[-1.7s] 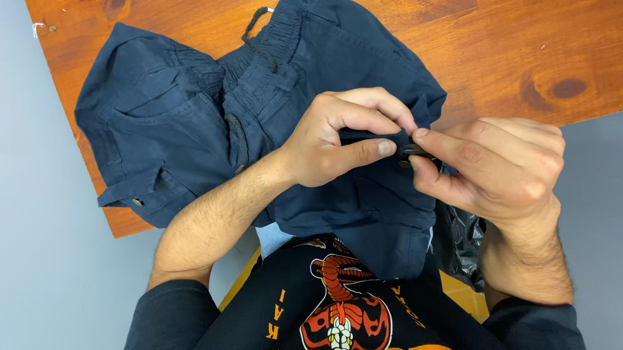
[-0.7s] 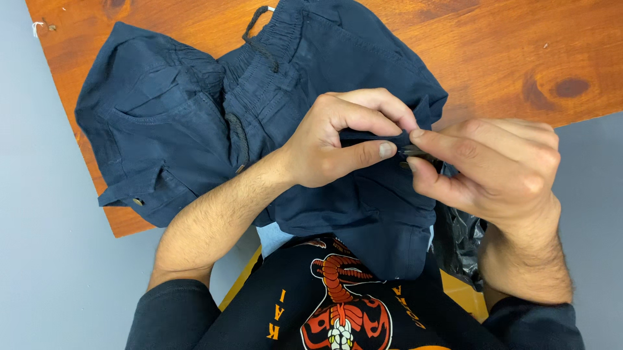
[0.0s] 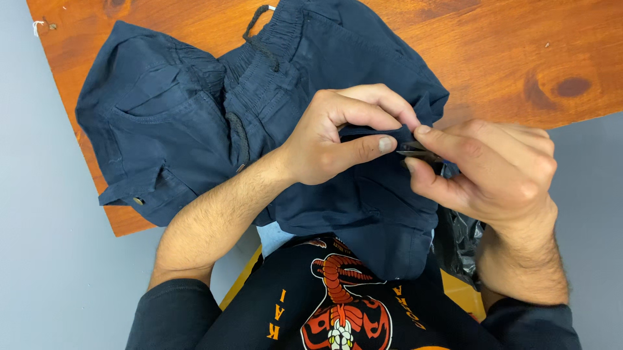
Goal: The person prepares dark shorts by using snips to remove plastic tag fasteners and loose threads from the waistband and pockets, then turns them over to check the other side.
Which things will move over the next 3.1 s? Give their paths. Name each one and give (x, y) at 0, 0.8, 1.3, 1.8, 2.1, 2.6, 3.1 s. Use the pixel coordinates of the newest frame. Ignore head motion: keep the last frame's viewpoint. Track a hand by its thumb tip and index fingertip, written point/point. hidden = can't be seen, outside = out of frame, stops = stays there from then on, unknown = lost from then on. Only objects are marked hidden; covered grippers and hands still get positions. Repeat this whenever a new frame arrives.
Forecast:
blue-handled thread snips: (421, 152) (419, 153) (409, 141) (410, 142) (411, 147) (417, 155) (541, 158)
left hand: (396, 144)/(412, 143) (390, 128)/(405, 131) (384, 125)/(394, 134) (385, 127)/(396, 134) (384, 131)/(397, 136) (393, 138)/(399, 136) (414, 160)/(422, 162)
right hand: (414, 152)/(424, 140) (394, 152)/(427, 142) (393, 149)/(418, 136) (391, 151)/(418, 138) (393, 155)/(414, 141) (397, 163)/(426, 140) (522, 154)/(550, 145)

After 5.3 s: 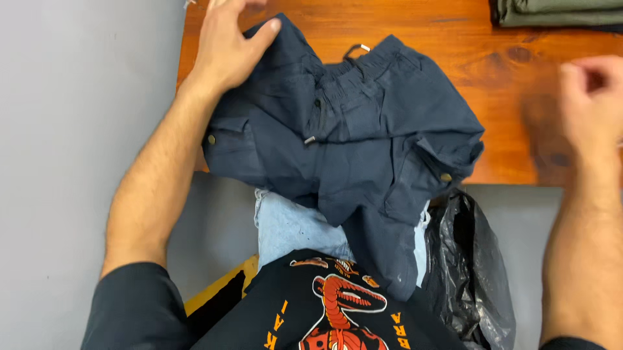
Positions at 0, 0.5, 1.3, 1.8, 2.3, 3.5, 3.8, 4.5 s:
dark navy cargo shorts: (341, 136) (352, 134) (438, 171) (437, 119) (414, 148) (407, 163) (409, 161) (407, 158)
left hand: (276, 29)/(270, 13) (269, 36)/(252, 31) outside outside (429, 111)/(427, 108) (430, 145)/(463, 101) (424, 145)/(474, 83) (427, 142)/(461, 113)
right hand: (546, 68)/(546, 69) (473, 88)/(476, 88) outside outside (438, 141)/(453, 132) (446, 141)/(447, 134) (437, 139)/(439, 130) (442, 134)/(445, 138)

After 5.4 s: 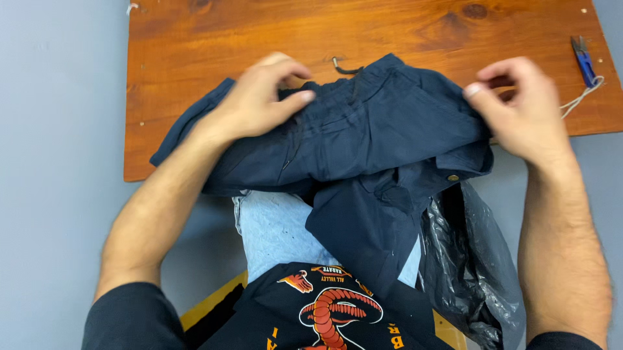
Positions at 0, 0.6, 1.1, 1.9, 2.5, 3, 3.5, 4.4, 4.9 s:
dark navy cargo shorts: (346, 151) (334, 149) (342, 116) (343, 110) (341, 142) (351, 142) (337, 142) (321, 148) (320, 147)
blue-handled thread snips: (584, 62) (584, 62) hidden hidden (572, 64) (604, 38) (321, 45) (346, 73) (331, 73)
left hand: (307, 99)/(310, 83) (248, 104)/(226, 69) (186, 68)/(188, 77) (149, 46)/(144, 69) (229, 62)/(213, 60) (311, 73)/(302, 65) (293, 72)/(282, 79) (279, 73)/(290, 96) (288, 77)/(296, 95)
right hand: (473, 93)/(482, 84) (423, 104)/(439, 92) (543, 41)/(546, 42) (543, 5)/(561, 2) (556, 62)/(567, 43) (578, 22)/(577, 32) (308, 67)/(318, 60) (307, 92)/(337, 82) (323, 71)/(316, 60)

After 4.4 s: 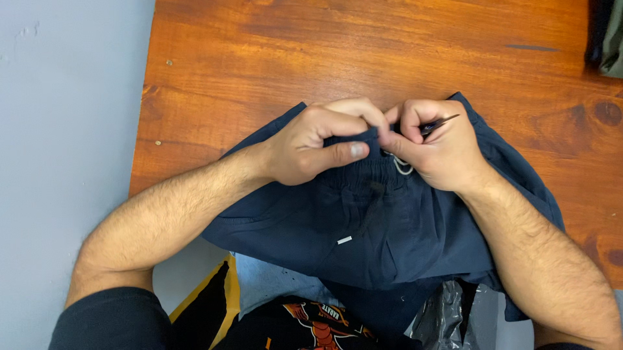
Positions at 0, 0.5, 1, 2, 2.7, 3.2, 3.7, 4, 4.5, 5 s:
dark navy cargo shorts: (375, 214) (377, 220) (377, 218) (358, 235) (373, 221) (373, 224) stops
blue-handled thread snips: (431, 126) (416, 127) (401, 132) (384, 213) (419, 148) (433, 147) (450, 129) (427, 139) (399, 144) (398, 146)
left hand: (369, 152)/(366, 165) (372, 145)/(371, 163) (370, 144)/(370, 161) (364, 124)/(337, 147) (367, 158)/(380, 146) (373, 159)/(377, 152) (372, 162)/(380, 156) (370, 151)/(381, 149) stops
right hand: (378, 142)/(424, 149) (417, 146)/(405, 113) (401, 145)/(398, 128) (350, 213)/(371, 209) (376, 168)/(382, 149) (382, 154)/(384, 135) (410, 127)/(406, 130) (437, 150)/(412, 140) (410, 154)/(404, 155) (410, 157)/(406, 156)

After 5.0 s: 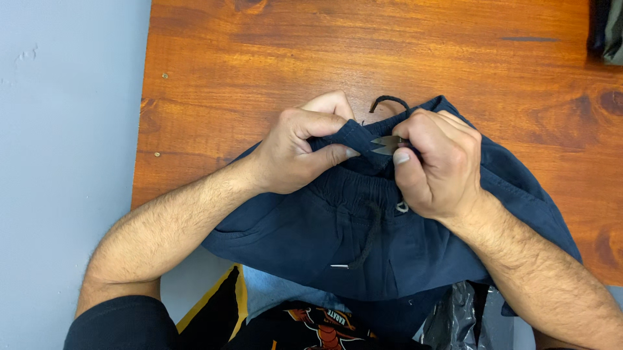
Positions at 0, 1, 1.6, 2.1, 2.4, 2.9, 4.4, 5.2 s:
blue-handled thread snips: (393, 145) (419, 129) (427, 133) (420, 122) (416, 123) (394, 142) (398, 155) (392, 155)
left hand: (362, 155)/(372, 148) (364, 151)/(374, 146) (370, 157)/(368, 143) (360, 154)/(365, 162) (359, 150)/(377, 152) (359, 148)/(362, 162) (352, 142)/(371, 150) (351, 141)/(370, 149)
right hand: (403, 155)/(402, 154) (413, 144)/(408, 135) (383, 147)/(392, 134) (381, 137)/(389, 130) (369, 139)/(385, 119) (394, 158)/(388, 141) (396, 161)/(395, 158) (390, 160)/(393, 158)

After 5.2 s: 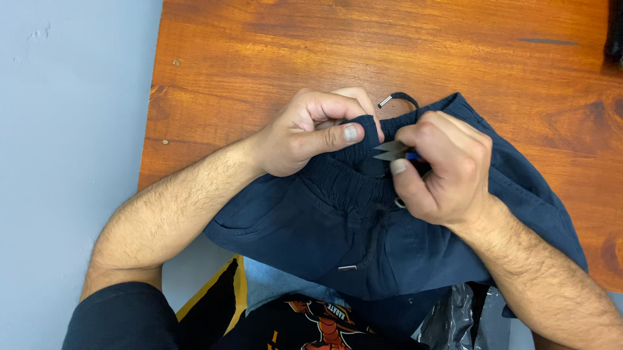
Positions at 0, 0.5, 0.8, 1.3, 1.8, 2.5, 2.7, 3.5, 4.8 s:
dark navy cargo shorts: (380, 224) (379, 224) (380, 223) (380, 219) (382, 218) (372, 244) (376, 251) (375, 235) (371, 229)
blue-handled thread snips: (402, 152) (411, 152) (423, 143) (492, 135) (477, 126) (461, 247) (477, 235) (452, 160) (492, 44)
left hand: (363, 135)/(380, 145) (363, 134)/(382, 143) (363, 136)/(374, 143) (365, 184)/(389, 178) (361, 190)/(380, 166) (368, 186)/(375, 188) (395, 211)/(408, 180) (219, 154)/(182, 126) (339, 108)/(329, 104)
right hand: (401, 156)/(403, 154) (407, 161)/(407, 151) (392, 151)/(388, 94) (440, 116)/(453, 135) (432, 106)/(440, 128) (426, 304)/(461, 262) (444, 294)/(469, 257) (425, 208)/(443, 200) (487, 71)/(484, 38)

